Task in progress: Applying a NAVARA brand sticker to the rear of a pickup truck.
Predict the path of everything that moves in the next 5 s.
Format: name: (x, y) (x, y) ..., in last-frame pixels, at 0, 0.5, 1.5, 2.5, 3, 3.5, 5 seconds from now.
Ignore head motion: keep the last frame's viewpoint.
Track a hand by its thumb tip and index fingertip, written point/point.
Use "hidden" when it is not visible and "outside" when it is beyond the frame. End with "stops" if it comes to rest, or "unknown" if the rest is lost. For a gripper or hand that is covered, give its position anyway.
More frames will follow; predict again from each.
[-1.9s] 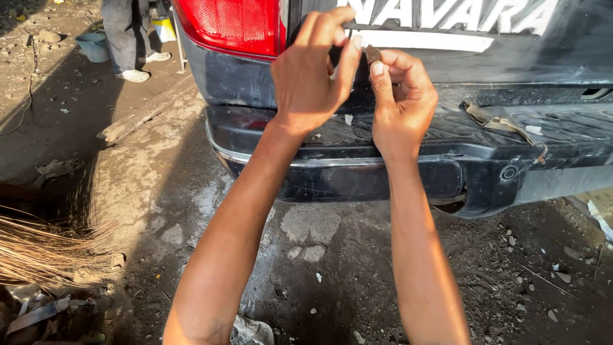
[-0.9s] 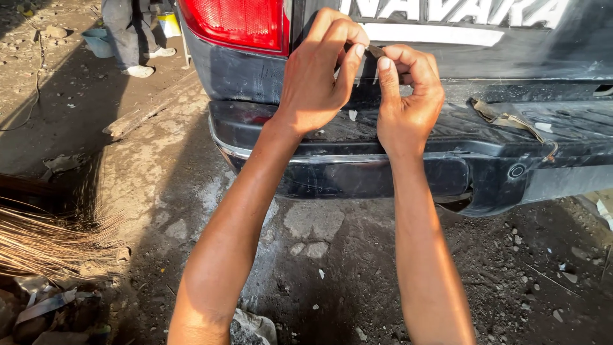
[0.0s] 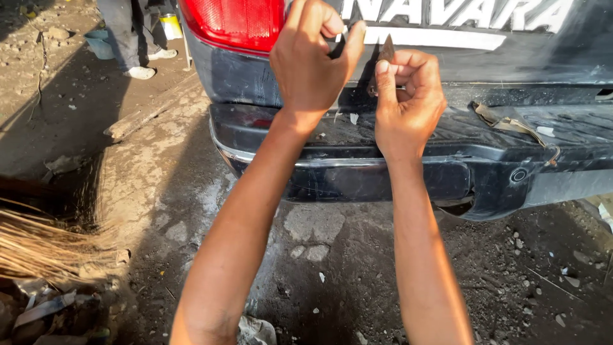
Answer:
small pointed metal blade: (385, 58) (367, 51) (363, 47) (362, 69) (362, 66) (364, 69) (368, 68)
left hand: (362, 23)/(335, 29) (359, 30)/(332, 37) (359, 30)/(326, 41) (362, 37)/(326, 44) (359, 36)/(328, 41) (356, 35)/(324, 44) (357, 36)/(322, 46)
right hand: (385, 62)/(395, 62) (365, 59)/(373, 56) (355, 64)/(362, 57) (367, 62)/(368, 58) (365, 58)/(367, 55) (369, 63)/(369, 60) (375, 62)/(375, 61)

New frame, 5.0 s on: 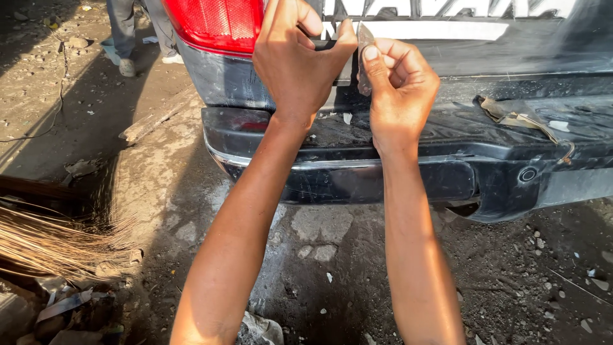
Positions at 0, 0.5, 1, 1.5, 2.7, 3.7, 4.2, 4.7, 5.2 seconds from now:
small pointed metal blade: (365, 56) (358, 38) (356, 35) (352, 35) (354, 38) (352, 37) (361, 44) (379, 67) (337, 56)
left hand: (349, 20)/(312, 33) (347, 27)/(314, 35) (344, 28)/(313, 35) (343, 23)/(309, 34) (347, 21)/(308, 40) (345, 21)/(307, 41) (344, 20)/(305, 39) (346, 18)/(304, 36) (328, 68)/(308, 30)
right hand: (371, 49)/(372, 47) (361, 45)/(369, 40) (357, 44)/(363, 42) (355, 47)/(358, 44) (354, 48)/(359, 49) (349, 54)/(354, 44) (365, 46)/(372, 43) (382, 62)/(388, 64) (355, 64)/(363, 49)

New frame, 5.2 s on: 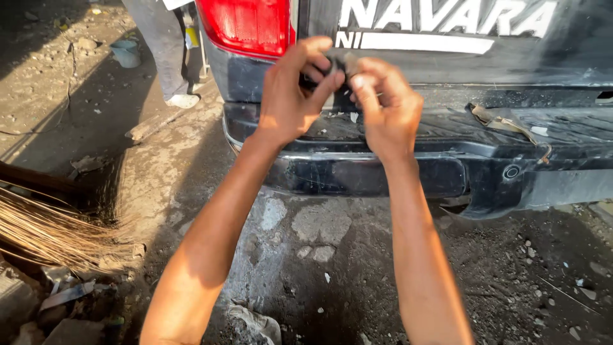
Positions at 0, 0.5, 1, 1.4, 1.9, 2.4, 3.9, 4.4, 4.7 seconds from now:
small pointed metal blade: (351, 67) (387, 62) (395, 69) (391, 66) (389, 60) (385, 61) (381, 68) (379, 68) (389, 76)
left hand: (343, 77)/(327, 45) (358, 86)/(360, 42) (356, 95)/(378, 45) (348, 102)/(376, 58) (341, 104)/(382, 62) (339, 106)/(377, 66) (342, 102)/(374, 67) (343, 103)/(372, 69) (342, 100)/(376, 65)
right hand: (365, 74)/(373, 63) (378, 75)/(383, 70) (389, 79)/(405, 61) (389, 76)/(405, 56) (388, 74)/(400, 53) (381, 80)/(390, 60) (374, 81)/(380, 66) (372, 86)/(382, 68) (386, 87)/(401, 69)

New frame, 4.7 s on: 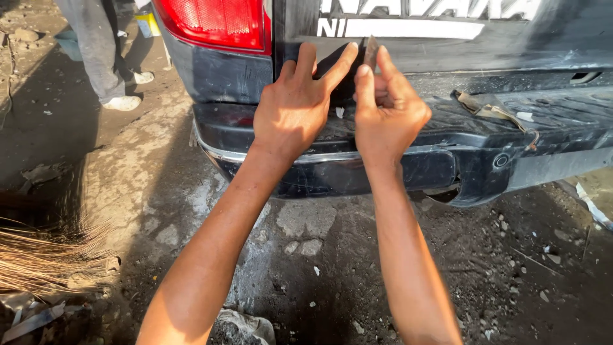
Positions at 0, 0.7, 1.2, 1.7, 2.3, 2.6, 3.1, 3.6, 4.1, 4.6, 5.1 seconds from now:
small pointed metal blade: (370, 56) (383, 38) (368, 33) (367, 33) (364, 34) (368, 34) (374, 36) (368, 40) (364, 33) stops
left hand: (318, 85)/(355, 44) (324, 75)/(371, 26) (318, 81)/(355, 31) (322, 85)/(354, 34) (319, 90)/(352, 40) (324, 92)/(349, 42) (323, 94)/(352, 40) (326, 90)/(363, 37) (327, 90)/(360, 38) (324, 94)/(359, 41) (330, 92)/(358, 41)
right hand: (367, 69)/(382, 47) (382, 53)/(400, 28) (394, 51)/(373, 31) (397, 50)/(370, 37) (394, 47)/(365, 33) (398, 49)/(371, 36) (396, 55)/(374, 39) (381, 63)/(374, 50) (391, 47)/(372, 35) (389, 48)/(372, 37) (388, 51)/(364, 34)

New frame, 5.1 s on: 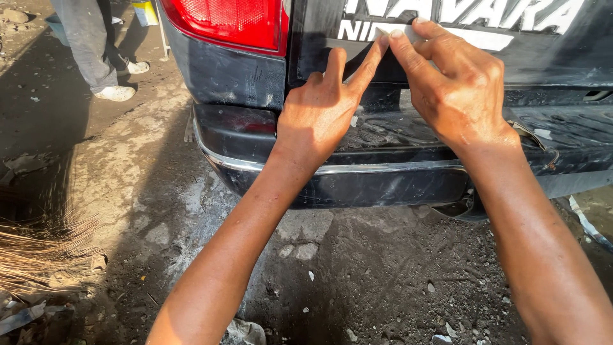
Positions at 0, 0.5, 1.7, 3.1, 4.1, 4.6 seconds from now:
small pointed metal blade: (394, 33) (392, 37) (394, 36) (385, 40) (377, 41) (379, 39)
left hand: (344, 93)/(382, 38) (337, 96)/(378, 41) (338, 95)/(378, 42) (334, 89)/(372, 36) (343, 88)/(369, 36) (337, 94)/(366, 36)
right hand: (416, 52)/(395, 31) (418, 67)/(393, 40) (420, 59)/(395, 37) (394, 64)/(397, 44) (381, 65)/(384, 43) (404, 67)/(389, 42)

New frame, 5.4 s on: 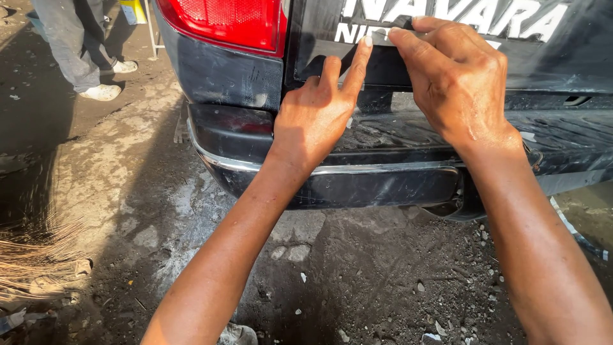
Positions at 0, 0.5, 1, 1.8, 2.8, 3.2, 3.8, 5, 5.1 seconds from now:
small pointed metal blade: (385, 35) (384, 37) (398, 33) (376, 41) (386, 42) (390, 43) (387, 50) (382, 50) (380, 52)
left hand: (334, 93)/(365, 36) (330, 94)/(364, 37) (334, 92)/(358, 43) (333, 90)/(368, 41) (334, 93)/(364, 42) (335, 95)/(365, 43) (340, 93)/(372, 48) (334, 94)/(366, 45) (334, 92)/(366, 44)
right hand: (416, 49)/(400, 37) (415, 50)/(399, 38) (419, 53)/(399, 40) (396, 62)/(390, 49) (415, 68)/(390, 45) (417, 68)/(395, 46) (400, 71)/(390, 57) (402, 63)/(397, 50) (396, 64)/(391, 53)

